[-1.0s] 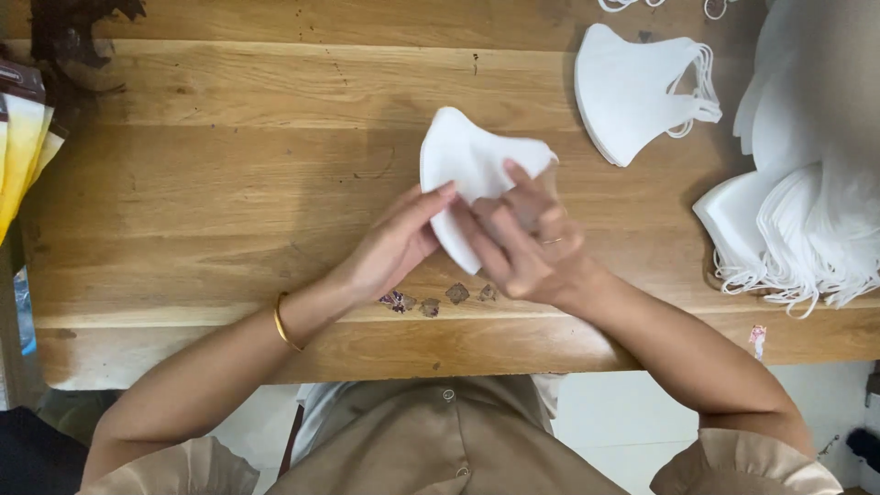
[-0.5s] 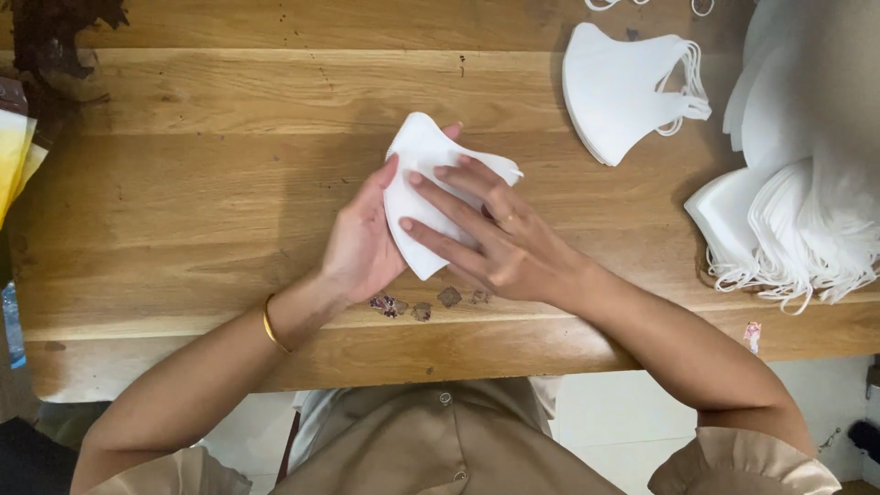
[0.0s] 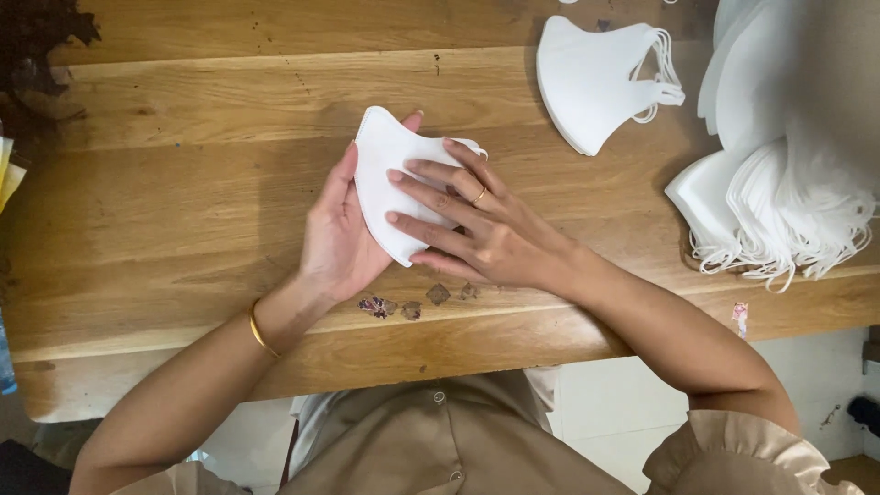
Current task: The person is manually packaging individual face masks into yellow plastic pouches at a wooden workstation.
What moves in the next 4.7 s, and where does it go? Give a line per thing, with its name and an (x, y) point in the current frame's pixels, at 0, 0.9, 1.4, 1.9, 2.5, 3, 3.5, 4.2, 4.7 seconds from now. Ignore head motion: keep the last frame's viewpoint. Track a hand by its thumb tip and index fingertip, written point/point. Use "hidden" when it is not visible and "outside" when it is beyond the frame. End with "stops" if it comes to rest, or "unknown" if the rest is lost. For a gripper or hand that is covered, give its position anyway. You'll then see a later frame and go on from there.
stack of white face masks: (406, 179) (398, 179) (395, 180) (392, 183) (411, 196) (407, 211) (402, 197) (402, 195) (406, 191)
white face mask: hidden hidden hidden hidden (455, 163) (418, 191) (406, 193) stops
left hand: (357, 149)/(422, 120) (335, 136)/(418, 120) (326, 135)/(417, 120) (324, 137)/(412, 121) (346, 153)/(430, 142) (357, 152)/(450, 153) (358, 157)/(429, 156) (353, 155)/(428, 150) (349, 147)/(437, 148)

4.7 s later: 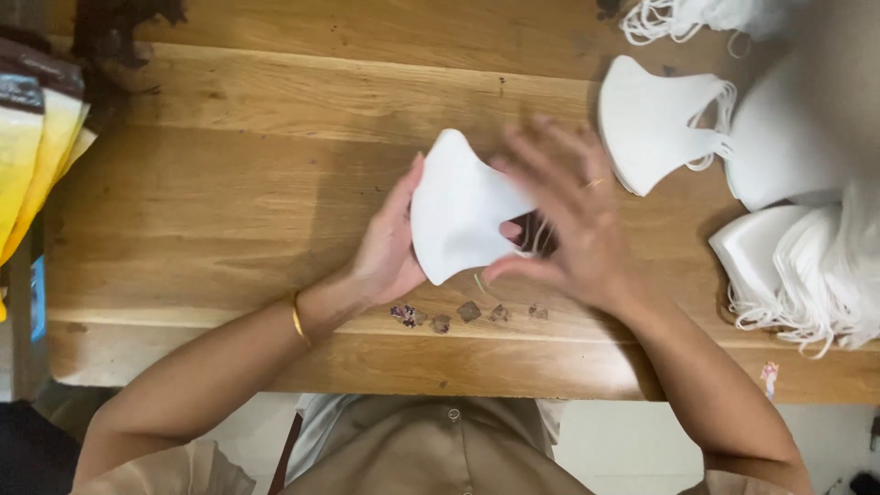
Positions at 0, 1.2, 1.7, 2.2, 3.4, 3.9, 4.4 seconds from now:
white face mask: (653, 121) (651, 115) (649, 114) (654, 110) (466, 198) (456, 207) (459, 210)
right hand: (475, 276)/(496, 157) (617, 137)/(659, 95) (642, 161)/(655, 100) (690, 180)/(642, 112) (485, 247)/(478, 236) (429, 280)/(469, 241) (438, 280)/(486, 233)

